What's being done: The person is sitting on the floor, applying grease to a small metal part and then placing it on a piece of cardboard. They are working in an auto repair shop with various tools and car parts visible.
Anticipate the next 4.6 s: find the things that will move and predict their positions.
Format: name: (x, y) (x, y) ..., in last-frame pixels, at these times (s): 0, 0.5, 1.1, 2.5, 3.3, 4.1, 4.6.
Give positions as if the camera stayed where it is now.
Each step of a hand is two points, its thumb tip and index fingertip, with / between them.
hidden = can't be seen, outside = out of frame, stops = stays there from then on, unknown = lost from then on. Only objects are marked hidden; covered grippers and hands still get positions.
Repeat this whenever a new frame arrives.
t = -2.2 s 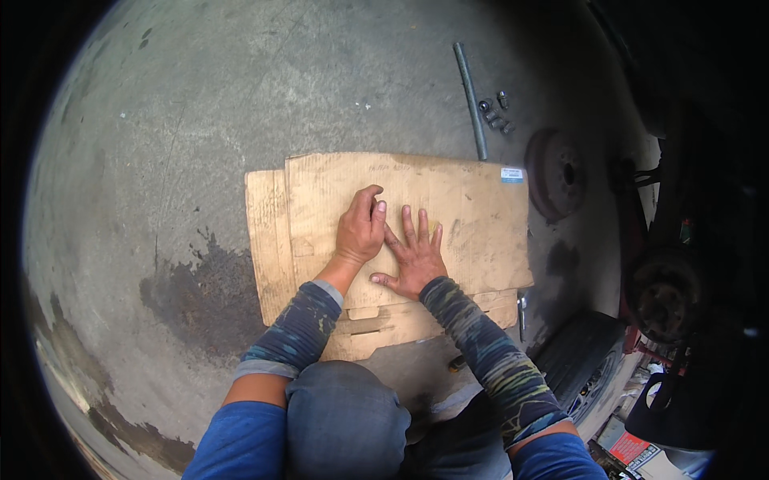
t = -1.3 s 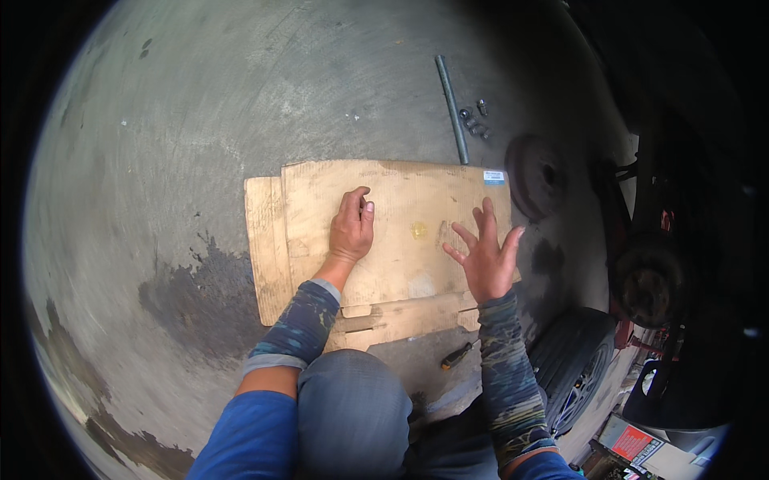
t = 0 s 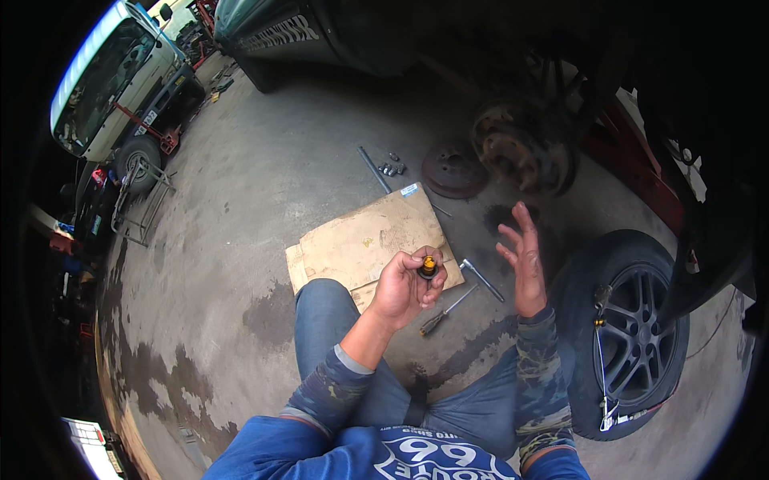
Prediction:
small gold metal piston with black rubber boot: (428, 266) (458, 269) (538, 275) (552, 360) (552, 362) (548, 362) (541, 359)
left hand: (416, 254)/(438, 262) (460, 277)/(463, 258) (539, 283)/(541, 264) (531, 359)/(546, 353) (522, 346)/(529, 335) (529, 362)/(545, 351) (527, 362)/(533, 347)
right hand: (538, 253)/(523, 205) (535, 238)/(518, 198) (541, 310)/(569, 282) (557, 381)/(544, 355) (536, 384)/(550, 356) (547, 377)/(541, 357) (547, 366)/(531, 355)

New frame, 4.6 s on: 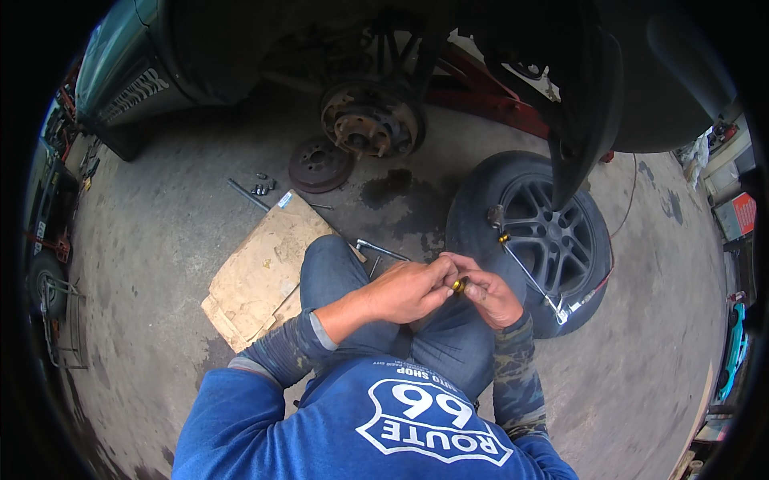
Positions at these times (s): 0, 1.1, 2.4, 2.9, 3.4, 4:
small gold metal piston with black rubber boot: (459, 286) (470, 254) (446, 260) (474, 260) (461, 246) (457, 246)
left hand: (447, 294)/(446, 278) (447, 263)/(450, 270) (441, 242)/(438, 251) (473, 248)/(460, 249) (458, 261)/(455, 234) (455, 255)/(451, 235)
right hand: (467, 288)/(449, 287) (477, 259)/(459, 245) (452, 389)/(444, 299) (446, 341)/(468, 307) (448, 331)/(462, 302) (444, 329)/(458, 303)

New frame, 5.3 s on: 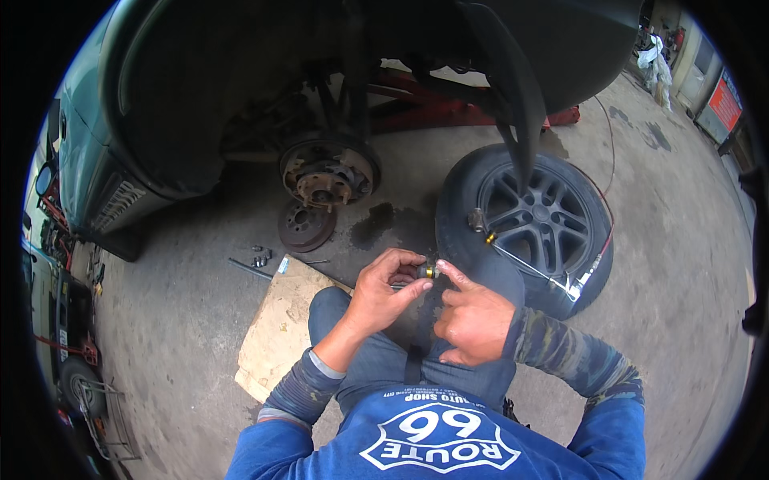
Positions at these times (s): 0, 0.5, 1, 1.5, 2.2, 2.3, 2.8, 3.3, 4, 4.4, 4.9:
small gold metal piston with black rubber boot: (428, 272) (430, 277) (430, 271) (434, 281) (433, 281) (428, 271) (431, 278) (425, 275) (446, 281) (448, 271) (452, 283)
left hand: (428, 284)/(422, 260) (430, 291)/(427, 266) (427, 278)/(421, 259) (435, 292)/(428, 267) (432, 290)/(428, 268) (428, 281)/(423, 263) (427, 261)/(426, 274) (419, 254)/(419, 264) (439, 280)/(441, 272) (436, 265)/(443, 268) (444, 271)/(443, 282)
right hand: (453, 355)/(457, 332) (454, 353)/(458, 333) (453, 352)/(459, 332) (455, 353)/(459, 333) (452, 355)/(460, 335) (452, 355)/(461, 334) (453, 353)/(459, 332) (451, 335)/(452, 306) (456, 296)/(459, 267) (607, 276)/(514, 275) (447, 396)/(463, 345)

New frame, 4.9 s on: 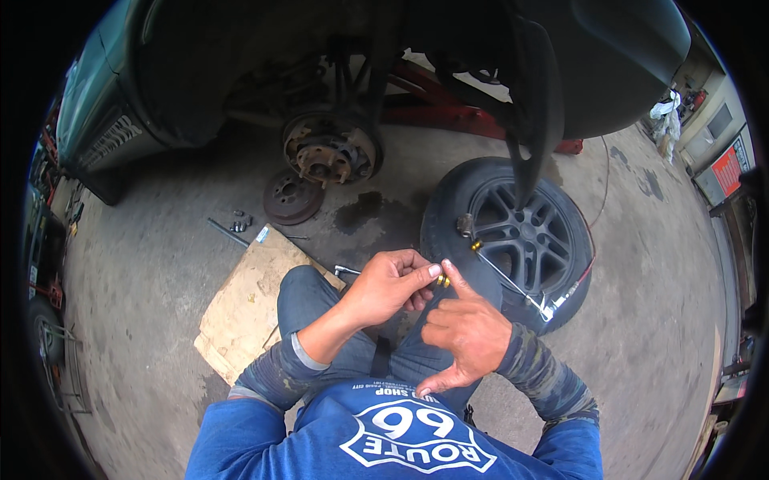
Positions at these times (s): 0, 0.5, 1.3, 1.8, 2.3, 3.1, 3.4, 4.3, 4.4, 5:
left hand: (437, 267)/(432, 278) (434, 261)/(430, 279) (446, 274)/(437, 286) (440, 263)/(436, 279) (441, 278)/(438, 271) (437, 296)/(443, 270) (428, 299)/(442, 280) (435, 269)/(434, 275) (435, 268)/(433, 275) (437, 275)/(434, 276)
right hand: (422, 393)/(443, 344) (430, 368)/(449, 336) (428, 370)/(440, 344) (431, 372)/(444, 346) (435, 379)/(463, 356) (441, 370)/(466, 351) (444, 370)/(467, 350) (435, 367)/(455, 348) stops

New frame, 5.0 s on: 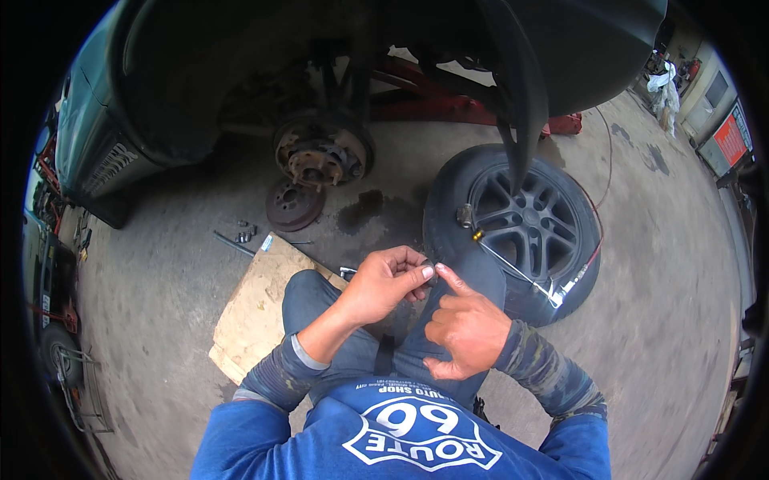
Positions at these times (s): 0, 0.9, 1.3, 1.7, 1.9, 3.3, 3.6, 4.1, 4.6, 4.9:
small gold metal piston with black rubber boot: (431, 271) (433, 280) (433, 281) (427, 265) (428, 272) (427, 266) (429, 269) (429, 274) (423, 272) (353, 248)
left hand: (430, 268)/(429, 270) (424, 293)/(434, 274) (415, 295)/(429, 282) (417, 267)/(416, 258) (420, 266)/(422, 266) (424, 273)/(417, 263) (426, 284)/(417, 258) (417, 289)/(424, 268) (407, 286)/(416, 267) (350, 261)/(339, 243)
right hand: (436, 358)/(451, 339) (438, 355)/(449, 333) (439, 356)/(451, 334) (438, 361)/(456, 342) (433, 358)/(448, 341) (436, 348)/(445, 331) (435, 346)/(444, 330) (434, 348)/(443, 329) (435, 349)/(445, 331) (493, 320)/(470, 281)

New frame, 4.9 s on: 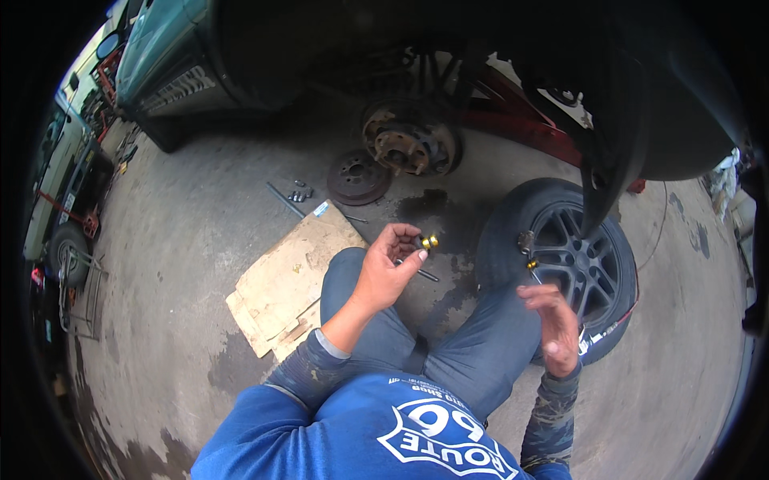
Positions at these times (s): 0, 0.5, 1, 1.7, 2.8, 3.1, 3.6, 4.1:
small gold metal piston with black rubber boot: (427, 242) (283, 285) (298, 267) (483, 262) (279, 320) (284, 361) (288, 323) (294, 281)
left hand: (420, 254)/(414, 233) (287, 285)/(288, 284) (298, 271)/(308, 267) (456, 268)/(465, 258) (269, 328)/(276, 322) (273, 363)/(278, 360) (285, 334)/(285, 330) (306, 292)/(298, 287)
right hand: (546, 349)/(531, 307) (615, 342)/(611, 294) (613, 347)/(642, 303) (524, 296)/(532, 285) (405, 220)/(410, 217) (391, 204)/(397, 201) (403, 212)/(408, 212) (467, 242)/(470, 244)

